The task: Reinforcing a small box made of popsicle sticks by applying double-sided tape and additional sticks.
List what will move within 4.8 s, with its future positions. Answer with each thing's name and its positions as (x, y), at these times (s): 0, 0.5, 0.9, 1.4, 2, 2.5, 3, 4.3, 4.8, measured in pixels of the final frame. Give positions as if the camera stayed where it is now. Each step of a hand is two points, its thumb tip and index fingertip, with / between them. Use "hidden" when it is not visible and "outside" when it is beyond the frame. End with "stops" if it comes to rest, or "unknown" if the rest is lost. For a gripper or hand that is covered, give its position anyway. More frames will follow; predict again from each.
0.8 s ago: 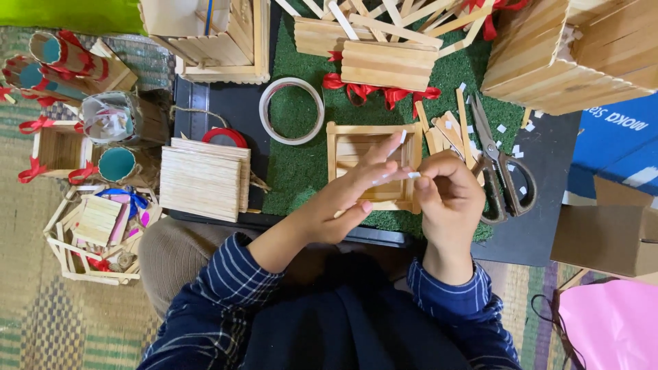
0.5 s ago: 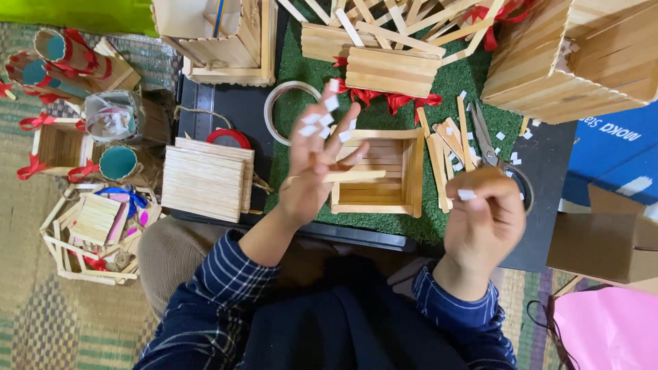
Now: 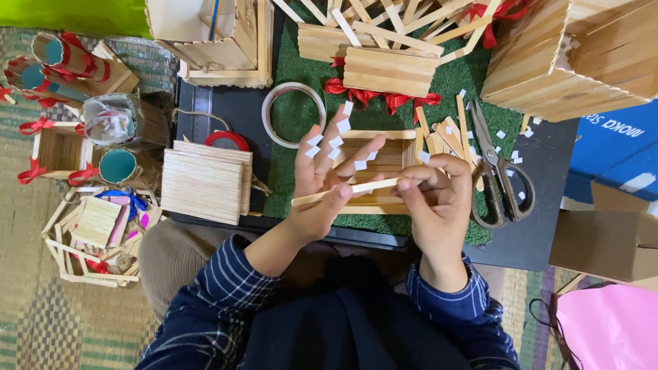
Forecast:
wooden popsicle stick: (347, 190) (356, 209) (367, 228) (386, 233) (349, 209) (347, 201) (345, 186) (326, 122) (323, 120)
small white piece of double-sided tape: (424, 157) (405, 181) (409, 189) (398, 178) (383, 163) (393, 175) (397, 191) (352, 130) (349, 130)
bunch of white tape squares: (337, 141) (335, 175) (353, 192) (344, 185) (332, 177) (329, 153) (355, 135) (338, 92) (339, 90)
left hand: (355, 189)/(320, 127) (362, 211)/(321, 186) (372, 232)/(352, 193) (391, 280)/(375, 336) (357, 217)/(308, 193) (345, 205)/(296, 153) (341, 182)/(334, 102) (313, 106)/(326, 60) (311, 105)/(328, 60)
right hand: (403, 185)/(432, 162) (412, 185)/(411, 185) (414, 188)/(414, 194) (408, 205)/(414, 202) (377, 197)/(378, 185) (376, 183)/(380, 172) (390, 201)/(378, 187) (491, 101)/(479, 109) (513, 105)/(482, 124)

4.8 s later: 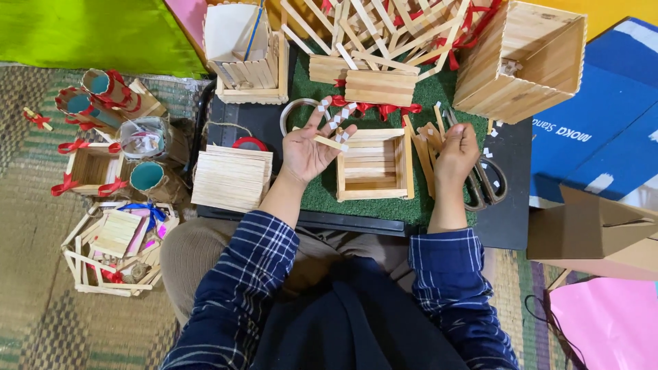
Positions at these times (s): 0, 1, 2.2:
right hand: (465, 124)/(445, 139) (566, 73)/(573, 76) (556, 45)/(558, 43)

